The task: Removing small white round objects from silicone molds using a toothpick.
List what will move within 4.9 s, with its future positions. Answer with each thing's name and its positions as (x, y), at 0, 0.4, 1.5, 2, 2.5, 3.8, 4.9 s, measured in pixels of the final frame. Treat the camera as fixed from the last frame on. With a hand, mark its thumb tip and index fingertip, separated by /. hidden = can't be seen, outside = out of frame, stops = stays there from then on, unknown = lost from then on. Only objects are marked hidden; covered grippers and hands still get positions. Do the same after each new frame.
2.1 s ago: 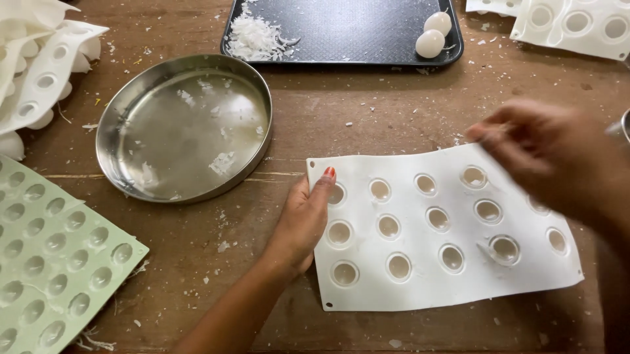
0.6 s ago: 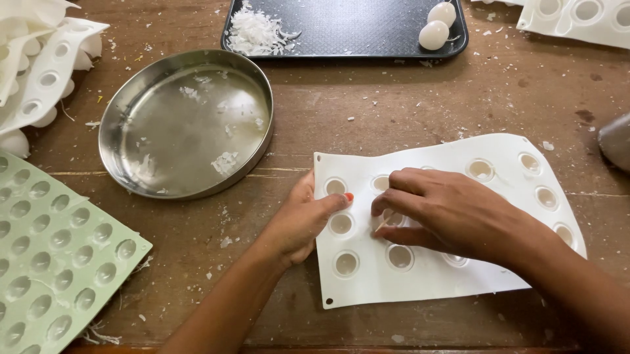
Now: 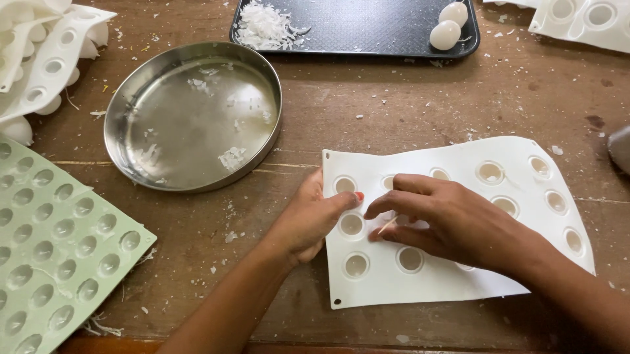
white silicone mold with 15 round cavities: (453, 226) (451, 224) (452, 224) (454, 229) (464, 225) stops
wooden toothpick: (387, 225) (411, 228) (415, 218) outside hidden (390, 201) (383, 194)
left hand: (359, 195)/(354, 173) (358, 195)/(352, 176) (361, 194)/(356, 178) (355, 175)/(364, 180) (348, 163)/(361, 177) (349, 162)/(370, 200) (346, 160)/(368, 194)
right hand: (383, 238)/(367, 218) (401, 230)/(392, 218) (406, 218)/(395, 209) outside unknown

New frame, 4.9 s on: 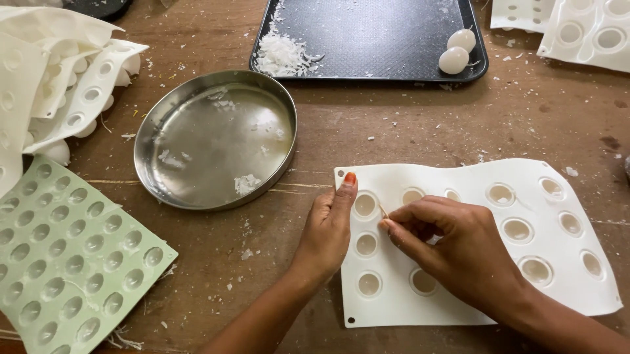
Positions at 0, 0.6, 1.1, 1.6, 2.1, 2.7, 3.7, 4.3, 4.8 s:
wooden toothpick: (383, 211) (388, 210) (387, 206) (387, 204) (383, 202) (379, 203) (377, 197) (371, 208) (374, 210)
left hand: (348, 179)/(370, 211) (354, 180)/(365, 223) (355, 183)/(365, 223) (359, 184)/(382, 219) (353, 183)/(364, 225) (356, 185)/(364, 227) (344, 180)/(366, 204) (345, 182)/(359, 205) (347, 180)/(363, 219)
right hand: (393, 230)/(389, 218) (395, 225)/(396, 220) (396, 223)/(396, 212) (400, 222)/(397, 206) (392, 217)/(394, 201) (402, 221)/(388, 199) (395, 213)/(387, 195) (393, 221)/(387, 204) (398, 225)/(390, 207)

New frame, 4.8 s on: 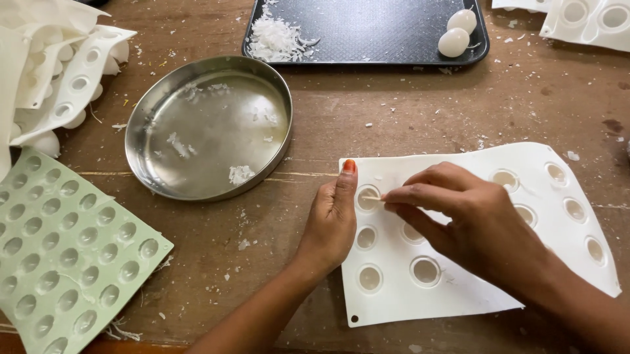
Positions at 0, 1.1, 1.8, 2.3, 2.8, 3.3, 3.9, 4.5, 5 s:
wooden toothpick: (374, 199) (371, 199) (369, 226) (377, 217) (371, 214) (370, 210) (376, 214) (385, 211) (381, 219)
left hand: (346, 168)/(364, 208) (348, 170)/(367, 205) (357, 174)/(375, 199) (354, 173)/(371, 200) (334, 169)/(346, 184) (332, 168)/(356, 193) (336, 169)/(352, 186) (346, 168)/(364, 204) (356, 177)/(360, 213)
right hand: (400, 214)/(391, 195) (389, 222)/(384, 203) (382, 240)/(376, 228) (387, 235)/(388, 223) (380, 234)/(383, 222) (380, 233)/(384, 221) (388, 229)/(383, 216) (396, 228)/(390, 215) (395, 232)/(387, 223)

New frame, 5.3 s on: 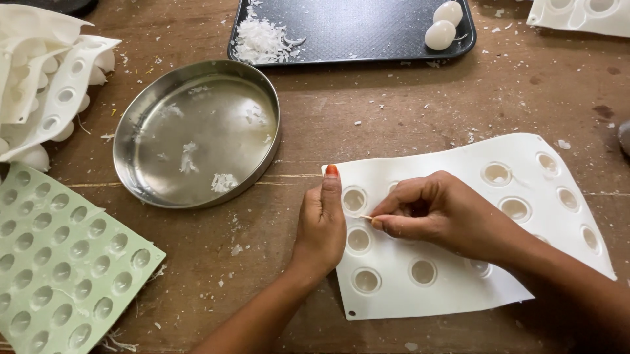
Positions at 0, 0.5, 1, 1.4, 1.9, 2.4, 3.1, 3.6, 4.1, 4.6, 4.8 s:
wooden toothpick: (367, 217) (359, 218) (353, 216) (358, 201) (360, 212) (369, 200) (369, 194) (382, 196) (372, 189) (370, 193) (392, 164)
left hand: (332, 170)/(356, 208) (331, 176)/(344, 195) (328, 173)/(349, 198) (326, 173)/(348, 192) (327, 174)/(344, 187) (326, 173)/(344, 189) (327, 172)/(348, 191) (329, 173)/(343, 189) (323, 172)/(344, 186) (333, 172)/(350, 191) (335, 173)/(350, 190)
right hand: (380, 226)/(371, 223) (373, 226)/(366, 225) (366, 225)/(368, 227) (371, 215)/(369, 216) (371, 223)/(376, 219) (383, 213)/(384, 206) (389, 202)/(390, 192) (396, 200)/(398, 189) (389, 196)/(389, 188) (390, 203)/(389, 192) (406, 183)/(404, 171)

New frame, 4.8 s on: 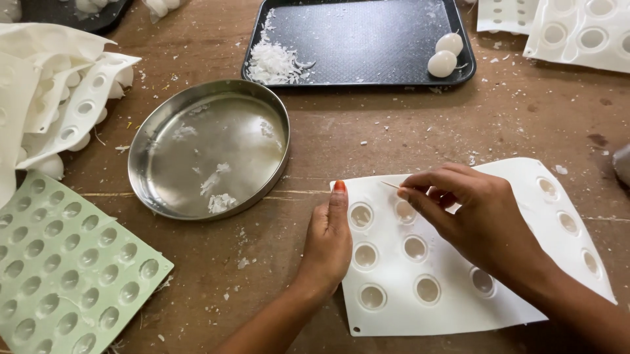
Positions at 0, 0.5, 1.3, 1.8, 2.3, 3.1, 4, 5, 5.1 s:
wooden toothpick: (392, 185) (377, 207) (383, 202) (377, 204) (399, 194) (382, 225) (387, 217) (379, 221) (379, 221)
left hand: (337, 192)/(351, 209) (338, 191)/(362, 218) (341, 191)/(365, 222) (349, 193)/(361, 230) (342, 189)/(357, 227) (340, 189)/(359, 222) (341, 190)/(362, 223) (349, 191)/(366, 231) (349, 191)/(364, 232)
right hand: (405, 203)/(403, 192) (392, 218)/(391, 206) (393, 215)/(394, 208) (391, 218)/(389, 208) (405, 209)/(400, 197) (395, 230)/(378, 214) (385, 226)/(381, 212) (373, 243)/(371, 222) (374, 241)/(373, 223)

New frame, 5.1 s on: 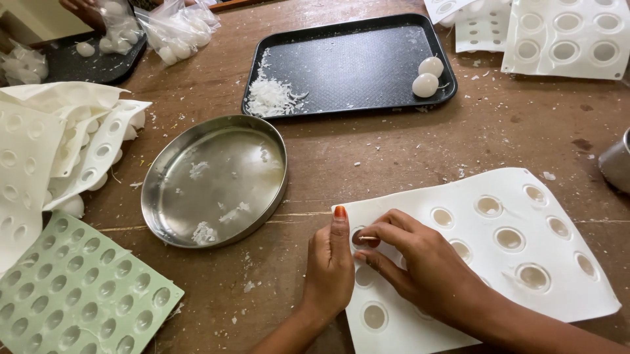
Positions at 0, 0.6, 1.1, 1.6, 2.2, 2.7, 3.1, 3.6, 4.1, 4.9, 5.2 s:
white silicone mold with 15 round cavities: (463, 260) (460, 259) (444, 261) (448, 258) (449, 257) (449, 257) (448, 259) (458, 255) (459, 259) stops
wooden toothpick: (367, 239) (373, 234) outside (611, 152) (552, 171) (567, 150) outside (387, 227) (371, 257) (622, 169) outside
right hand: (363, 258)/(361, 242) (368, 243)/(368, 239) outside (593, 154)/(594, 146) (548, 181)/(544, 173) (567, 163)/(577, 161) outside (386, 241)/(384, 230) (370, 267)/(364, 248) outside outside

